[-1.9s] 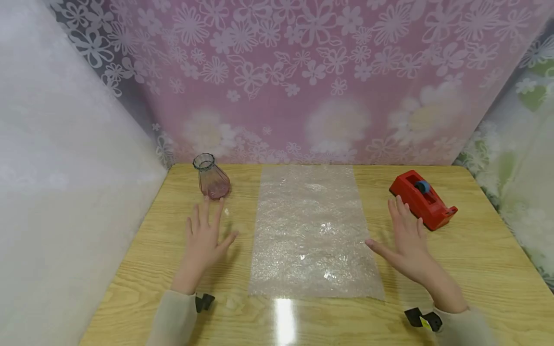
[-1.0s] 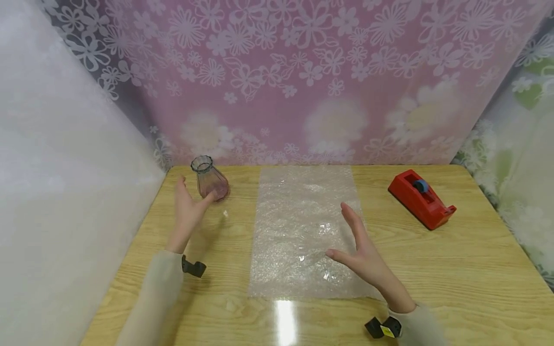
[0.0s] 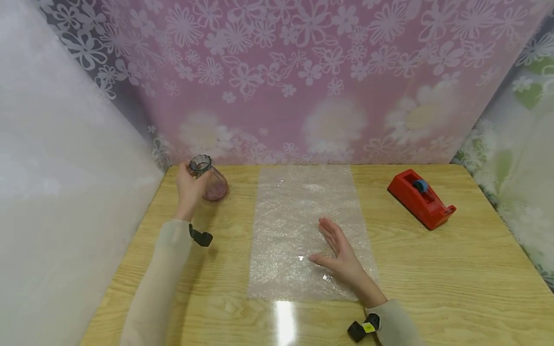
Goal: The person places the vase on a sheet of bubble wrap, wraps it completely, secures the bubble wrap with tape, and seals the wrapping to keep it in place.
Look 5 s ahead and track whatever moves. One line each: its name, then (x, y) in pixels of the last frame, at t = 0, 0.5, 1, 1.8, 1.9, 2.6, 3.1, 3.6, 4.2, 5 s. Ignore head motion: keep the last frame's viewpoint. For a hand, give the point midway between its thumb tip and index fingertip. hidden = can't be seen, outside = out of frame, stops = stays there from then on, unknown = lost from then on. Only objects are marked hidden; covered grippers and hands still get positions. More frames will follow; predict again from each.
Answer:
blue and pink glass vase: (210, 181) (211, 179) (218, 177) (280, 214) (287, 218) (314, 242) (317, 251) (317, 263) (315, 268) (314, 267)
left hand: (209, 166) (210, 163) (219, 162) (278, 197) (284, 202) (303, 228) (303, 237) (299, 258) (301, 266) (333, 281)

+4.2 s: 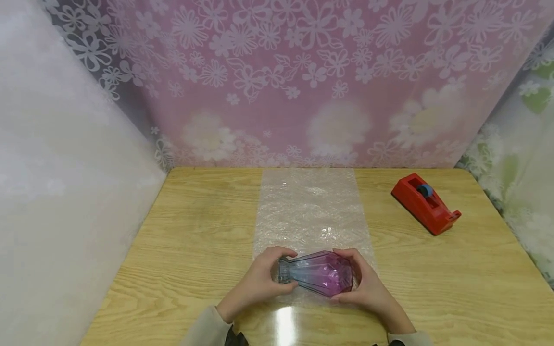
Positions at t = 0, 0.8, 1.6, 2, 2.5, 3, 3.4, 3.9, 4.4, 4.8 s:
left hand: (304, 270) (336, 286) (339, 278) (337, 275) (339, 274) (333, 277) (334, 280) (333, 273) stops

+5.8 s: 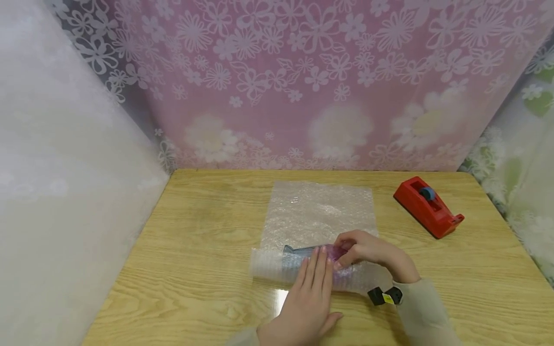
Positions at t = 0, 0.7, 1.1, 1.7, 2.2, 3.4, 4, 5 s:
left hand: (341, 287) (344, 270) (342, 261) (343, 262) (341, 262) (341, 271) (341, 276) (338, 271)
right hand: (339, 258) (340, 254) (341, 250) (345, 250) (345, 268) (342, 271) (337, 267) (341, 270)

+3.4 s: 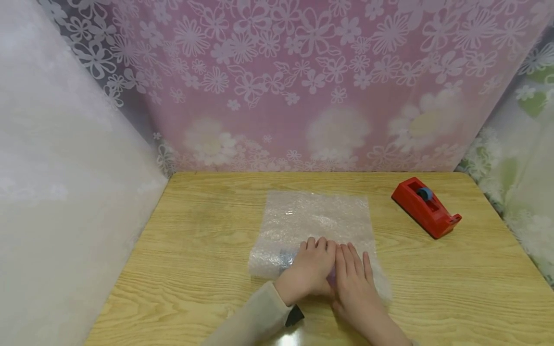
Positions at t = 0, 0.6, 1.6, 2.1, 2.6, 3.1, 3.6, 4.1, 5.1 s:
blue and pink glass vase: (315, 266) (315, 270) (318, 269) (317, 268) (316, 267) (315, 269) (315, 270) (313, 278) (313, 276)
bubble wrap sheet: (317, 244) (318, 249) (320, 249) (319, 248) (318, 248) (316, 250) (317, 252) (316, 261) (316, 261)
left hand: (340, 272) (339, 277) (337, 272) (333, 269) (334, 270) (332, 272) (329, 274) (325, 287) (325, 282)

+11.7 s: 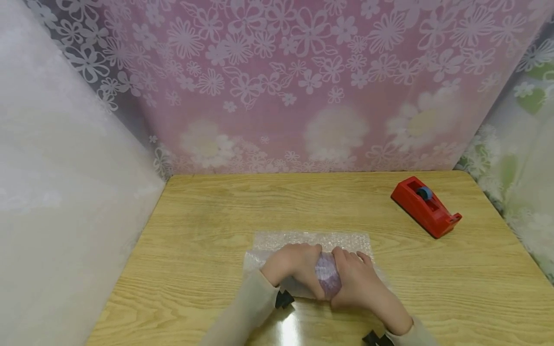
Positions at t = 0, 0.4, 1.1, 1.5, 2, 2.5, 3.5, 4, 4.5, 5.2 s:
left hand: (326, 280) (328, 266) (330, 273) (329, 269) (328, 274) (331, 270) (331, 272) (331, 270) (325, 270) (325, 266)
right hand: (339, 278) (336, 278) (337, 278) (336, 277) (338, 278) (337, 277) (336, 273) (336, 270) (335, 269) (336, 264)

